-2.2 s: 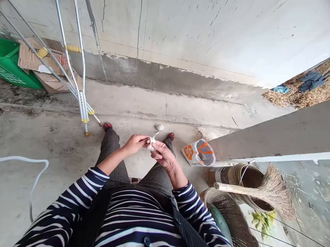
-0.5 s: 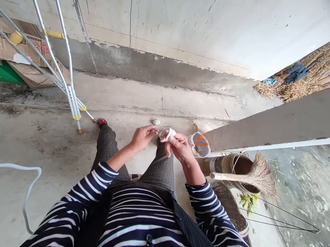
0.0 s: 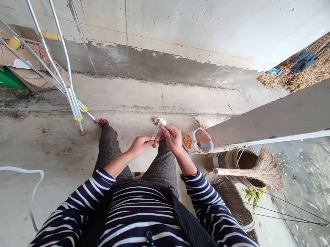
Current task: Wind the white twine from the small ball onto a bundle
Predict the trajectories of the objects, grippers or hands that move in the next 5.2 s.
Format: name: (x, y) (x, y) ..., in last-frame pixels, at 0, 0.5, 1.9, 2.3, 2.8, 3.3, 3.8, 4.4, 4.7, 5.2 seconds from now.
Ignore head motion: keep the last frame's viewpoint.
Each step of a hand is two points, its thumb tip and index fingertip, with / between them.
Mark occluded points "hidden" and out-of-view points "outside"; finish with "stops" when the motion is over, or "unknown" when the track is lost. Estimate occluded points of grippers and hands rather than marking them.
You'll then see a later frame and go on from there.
white twine bundle: (162, 123) (151, 141) (157, 135) (162, 129) (162, 135) (178, 124) (177, 116) (162, 142) (161, 145) (157, 141)
left hand: (155, 141)/(156, 147) (148, 131)/(149, 137) (152, 145)/(152, 151) (154, 152)/(154, 160) (151, 141)/(151, 152) (156, 137)/(157, 128) (165, 141)/(165, 150) (154, 124)/(150, 135) (154, 130)/(151, 135) (156, 142)/(162, 136)
right hand: (160, 126)/(155, 122) (151, 145)/(149, 144) (156, 137)/(150, 133) (161, 134)/(156, 129) (161, 140)/(159, 135) (176, 130)/(172, 123) (176, 123)/(172, 115) (161, 147)/(159, 149) (162, 153)/(155, 152) (156, 147)/(150, 146)

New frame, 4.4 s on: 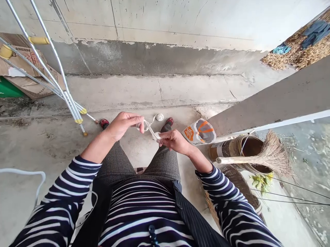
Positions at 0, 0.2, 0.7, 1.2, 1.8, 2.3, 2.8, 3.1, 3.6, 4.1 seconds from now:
white twine bundle: (157, 137) (156, 140) (151, 136) (158, 129) (148, 144) (153, 141) (145, 146) (147, 148) (148, 147) (147, 144)
left hand: (146, 119)/(143, 131) (149, 125)/(147, 131) (152, 137)/(158, 131) (148, 141)/(150, 146) (141, 134)/(138, 146) (146, 133)/(141, 145) (147, 134)/(141, 143) (143, 135)/(144, 138) (145, 144)/(149, 140) (149, 146)/(151, 143)
right hand: (156, 142)/(156, 144) (156, 147)/(151, 147) (150, 142)/(145, 142) (153, 137)/(146, 129) (147, 148)/(145, 151) (151, 144)/(151, 149) (146, 151)/(147, 158) (146, 151)/(142, 153) (148, 148)/(141, 150) (145, 152)/(141, 150)

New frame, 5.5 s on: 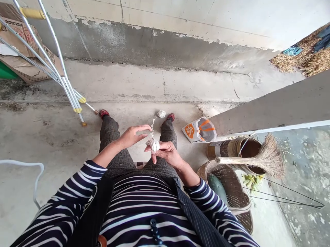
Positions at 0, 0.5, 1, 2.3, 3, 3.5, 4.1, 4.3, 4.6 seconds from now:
white twine bundle: (154, 145) (153, 148) (157, 146) (157, 147) (160, 137) (159, 136) (167, 129) (163, 132) (162, 133)
left hand: (149, 136)/(151, 134) (149, 136)/(151, 138) (143, 132)/(143, 135) (146, 134)/(143, 141) (157, 145)/(157, 140) (152, 138)/(154, 140) (154, 147)/(156, 140) (158, 144)/(164, 134) (159, 136)/(163, 139)
right hand: (154, 153)/(148, 155) (153, 155)/(146, 157) (156, 155)/(151, 157) (154, 156)/(149, 158) (158, 144)/(150, 146) (151, 154)/(148, 135) (159, 142)/(156, 129) (156, 145)/(152, 134) (155, 147)/(151, 136)

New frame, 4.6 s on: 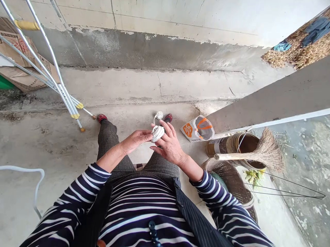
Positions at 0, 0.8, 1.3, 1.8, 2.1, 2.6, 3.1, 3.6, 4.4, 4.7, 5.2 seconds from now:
white twine bundle: (157, 133) (156, 139) (154, 137) (153, 141) (154, 141) (153, 136) (153, 137) (161, 127) (158, 120) (156, 130) (155, 139)
left hand: (154, 136)/(159, 139) (151, 138)/(154, 141) (152, 137)/(154, 137) (150, 140)/(152, 139) (151, 141)/(152, 140) (151, 139)/(151, 140) (151, 141)/(152, 140) (142, 133)/(140, 143) (150, 138)/(149, 146) (145, 137)/(143, 145) (146, 133)/(148, 133)
right hand: (151, 147)/(148, 137) (159, 148)/(151, 145) (152, 141)/(154, 127) (154, 139)/(151, 136) (154, 140)/(154, 138) (154, 137)/(154, 135) (155, 136)/(154, 134) (161, 127)/(160, 125) (159, 120)/(159, 118) (155, 131)/(150, 131) (157, 140)/(156, 137)

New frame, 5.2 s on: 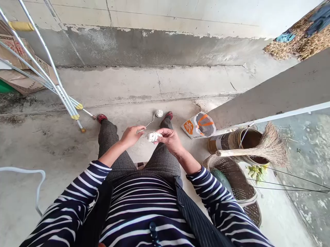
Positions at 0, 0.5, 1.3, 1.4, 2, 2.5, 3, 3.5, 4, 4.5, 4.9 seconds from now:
white twine bundle: (154, 137) (152, 133) (149, 147) (152, 145) (149, 140) (157, 128) (155, 149) (152, 140) (150, 133) (151, 129) (156, 133)
left hand: (145, 132)/(147, 132) (151, 134)/(153, 136) (146, 127)/(142, 138) (148, 129)/(143, 138) (153, 141)/(155, 135) (153, 150)/(152, 160) (145, 132)/(143, 138) (150, 143)/(153, 136) (146, 144)/(150, 148) (144, 147)/(150, 149) (147, 143)/(149, 149)
right hand: (156, 138)/(155, 135) (153, 133)/(154, 131) (151, 145)/(152, 145) (153, 146)/(154, 142) (150, 142)/(150, 138) (160, 129)/(158, 128) (157, 148)/(156, 146) (153, 141)/(152, 132) (151, 133)/(153, 133) (152, 129)/(152, 127) (157, 133)/(155, 134)

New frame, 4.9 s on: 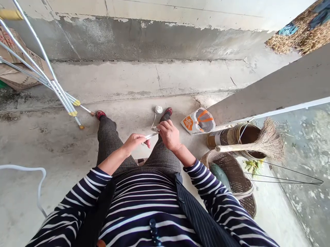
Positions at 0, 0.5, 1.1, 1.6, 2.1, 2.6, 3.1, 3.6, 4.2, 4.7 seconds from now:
white twine bundle: (156, 129) (150, 142) (141, 140) (143, 155) (141, 160) (141, 131) (153, 121) (149, 108) (157, 101) (181, 92)
left hand: (148, 139)/(150, 146) (148, 130)/(147, 135) (144, 138)/(148, 138) (144, 155)/(143, 157) (139, 156)/(146, 153) (143, 120)/(145, 122) (137, 107)/(140, 111) (147, 109)/(152, 105) (142, 115)/(145, 121) (144, 118)/(147, 121)
right hand: (157, 129)/(156, 130) (152, 141)/(152, 138) (141, 141)/(138, 136) (143, 159)/(142, 155) (139, 172)/(142, 161) (146, 133)/(140, 130) (159, 122)/(153, 120) (149, 110)/(152, 107) (156, 108)/(161, 105) (184, 96)/(184, 89)

